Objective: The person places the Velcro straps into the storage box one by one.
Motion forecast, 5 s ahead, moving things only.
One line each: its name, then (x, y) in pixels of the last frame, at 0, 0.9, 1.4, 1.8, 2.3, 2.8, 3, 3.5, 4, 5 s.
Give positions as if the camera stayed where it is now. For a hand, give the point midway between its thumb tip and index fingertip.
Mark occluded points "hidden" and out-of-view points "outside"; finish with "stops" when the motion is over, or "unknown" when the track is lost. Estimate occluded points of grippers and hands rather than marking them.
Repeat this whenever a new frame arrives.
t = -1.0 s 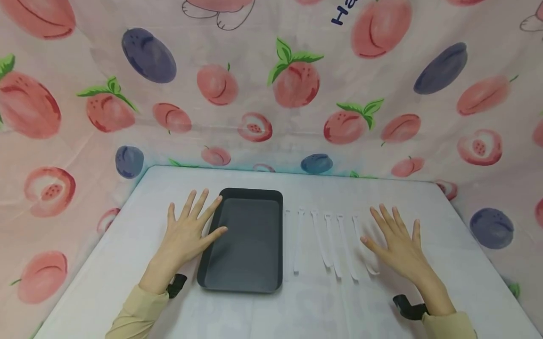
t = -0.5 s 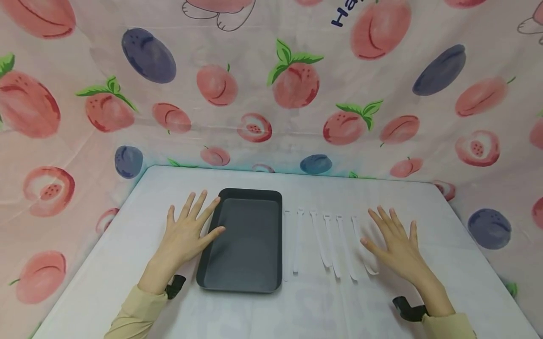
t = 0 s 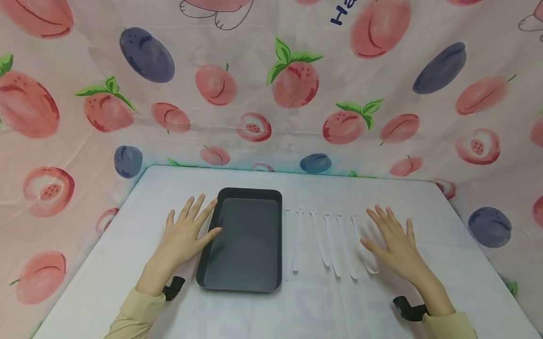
left hand: (220, 215) (218, 217) (215, 216) (212, 218) (212, 221) (214, 226) stops
right hand: (364, 225) (363, 224) (360, 223) (357, 219) stops

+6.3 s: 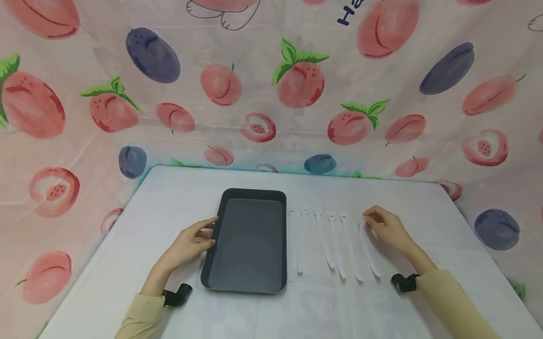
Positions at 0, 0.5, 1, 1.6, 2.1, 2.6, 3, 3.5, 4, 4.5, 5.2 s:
white Velcro strap: (366, 250) (366, 248) (368, 248) (371, 249) (373, 251) (375, 252) (377, 252) (382, 253) (374, 251) (355, 249) (327, 242)
right hand: (366, 217) (370, 214) (373, 214) (376, 214) (378, 214) (383, 214) (385, 215) (387, 210) (379, 208) (362, 205) (338, 200)

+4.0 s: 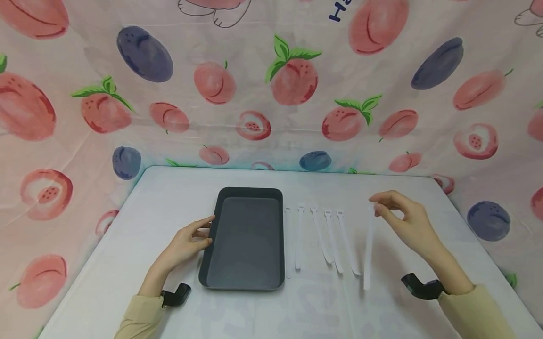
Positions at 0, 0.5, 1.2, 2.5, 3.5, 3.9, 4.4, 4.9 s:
white Velcro strap: (369, 246) (350, 243) (323, 238) (280, 231) (249, 231) (239, 232) (232, 233) (226, 234)
right hand: (373, 203) (357, 201) (333, 196) (287, 186) (255, 187) (248, 189) (240, 191) (237, 193)

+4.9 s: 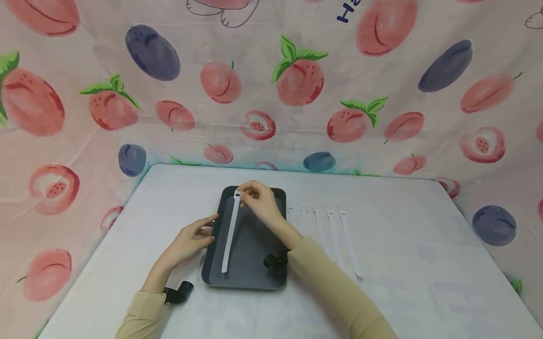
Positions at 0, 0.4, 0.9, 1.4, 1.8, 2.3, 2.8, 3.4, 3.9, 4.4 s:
right hand: (241, 192) (238, 195) (235, 198) (234, 198) (233, 200) (233, 201) (233, 203) (234, 200) (236, 197) (241, 197)

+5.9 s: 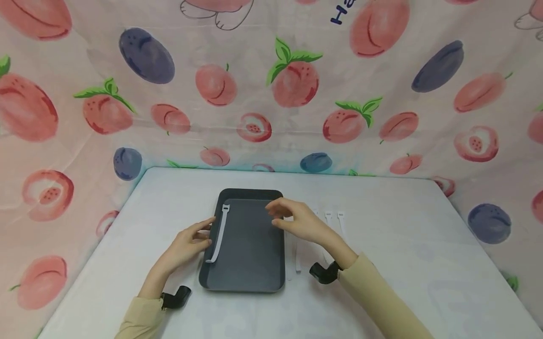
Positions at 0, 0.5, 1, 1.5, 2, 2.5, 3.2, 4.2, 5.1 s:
right hand: (270, 216) (289, 218) (306, 217) (316, 213) (327, 209) (337, 207) (343, 210) stops

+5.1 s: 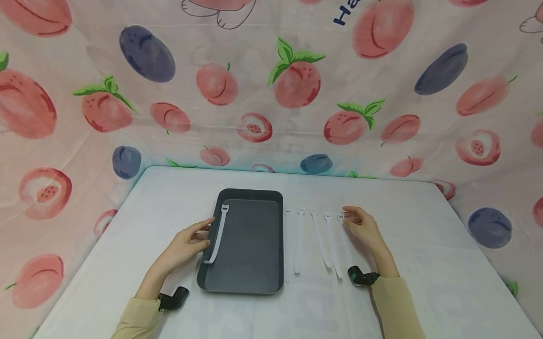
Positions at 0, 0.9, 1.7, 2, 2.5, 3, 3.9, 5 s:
white Velcro strap: (348, 248) (347, 248) (348, 248) (348, 247) (349, 247) (351, 246) (354, 247) (359, 245)
right hand: (346, 214) (346, 215) (348, 214) (350, 212) (351, 212) (353, 212) (356, 210) (363, 204)

